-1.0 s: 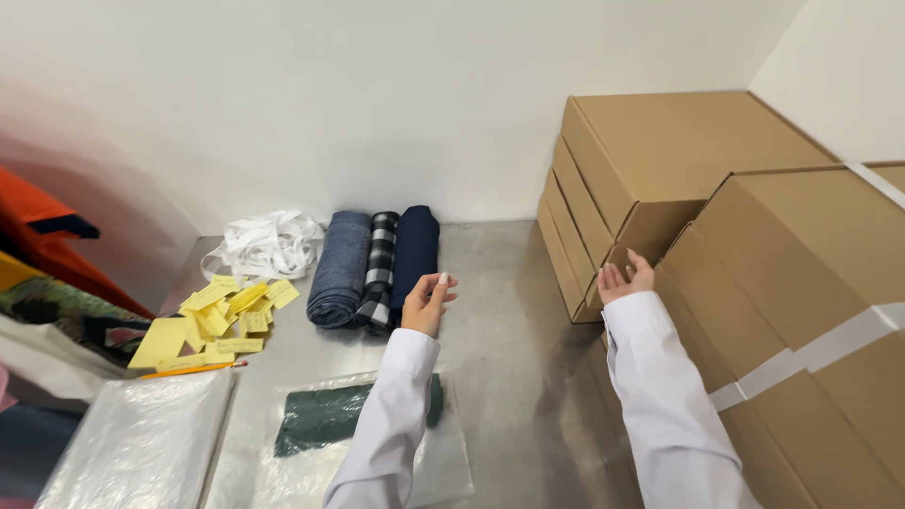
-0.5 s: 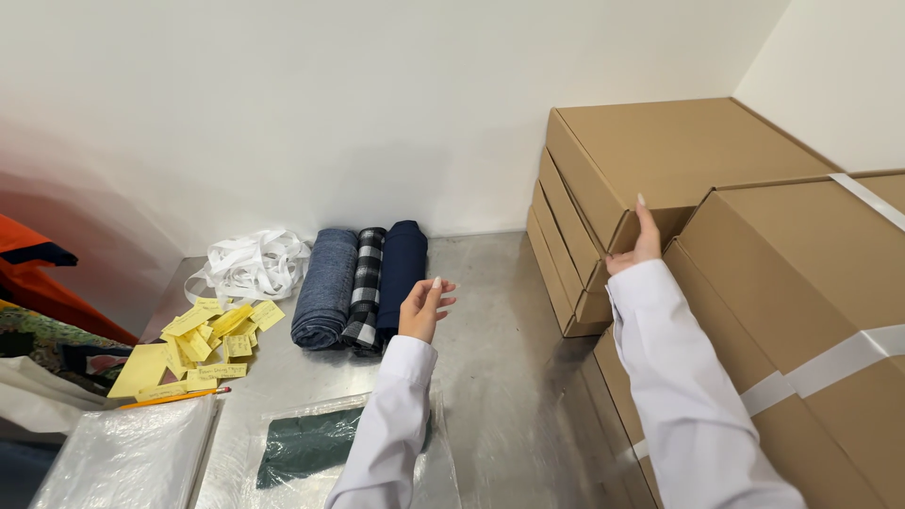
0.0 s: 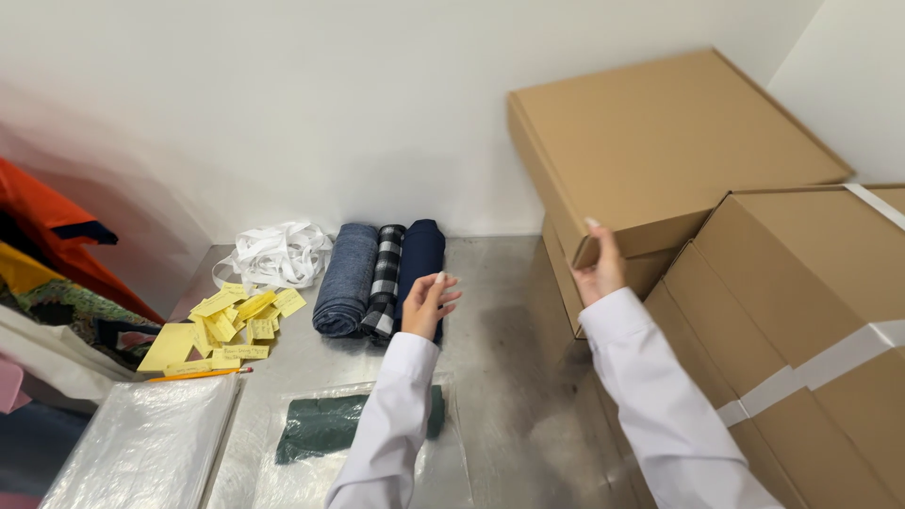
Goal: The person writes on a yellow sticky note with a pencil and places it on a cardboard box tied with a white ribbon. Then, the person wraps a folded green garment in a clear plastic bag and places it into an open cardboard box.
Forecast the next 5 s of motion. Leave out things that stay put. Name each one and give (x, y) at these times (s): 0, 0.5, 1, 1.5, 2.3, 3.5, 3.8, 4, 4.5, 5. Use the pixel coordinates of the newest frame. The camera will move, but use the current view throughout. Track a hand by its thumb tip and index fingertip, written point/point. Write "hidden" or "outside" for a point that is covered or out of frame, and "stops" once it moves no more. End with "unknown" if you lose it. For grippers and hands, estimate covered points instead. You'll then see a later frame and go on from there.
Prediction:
brown cardboard box with hinged lid: (665, 151) (430, 241) (478, 402) (535, 437) (499, 453) (445, 424) (448, 364) (443, 367) (430, 375) (430, 375)
green garment in clear plastic bag: (342, 427) (342, 427) (342, 427) (345, 422) (247, 475) outside stops
left hand: (444, 276)/(446, 276) (385, 341)/(361, 335) (371, 450)/(371, 434) (349, 452)/(335, 442) (143, 493)/(128, 499) (315, 295)/(308, 297) (352, 274)/(343, 270) (347, 278)/(343, 277) (221, 421)/(221, 418) (151, 491)/outside
right hand: (589, 224)/(594, 234) (390, 387)/(431, 367) (520, 489)/(535, 495) outside outside (536, 398)/(527, 384) (531, 317)/(527, 309) (524, 320)/(521, 313) (431, 412)/(432, 399) (337, 486)/(340, 474)

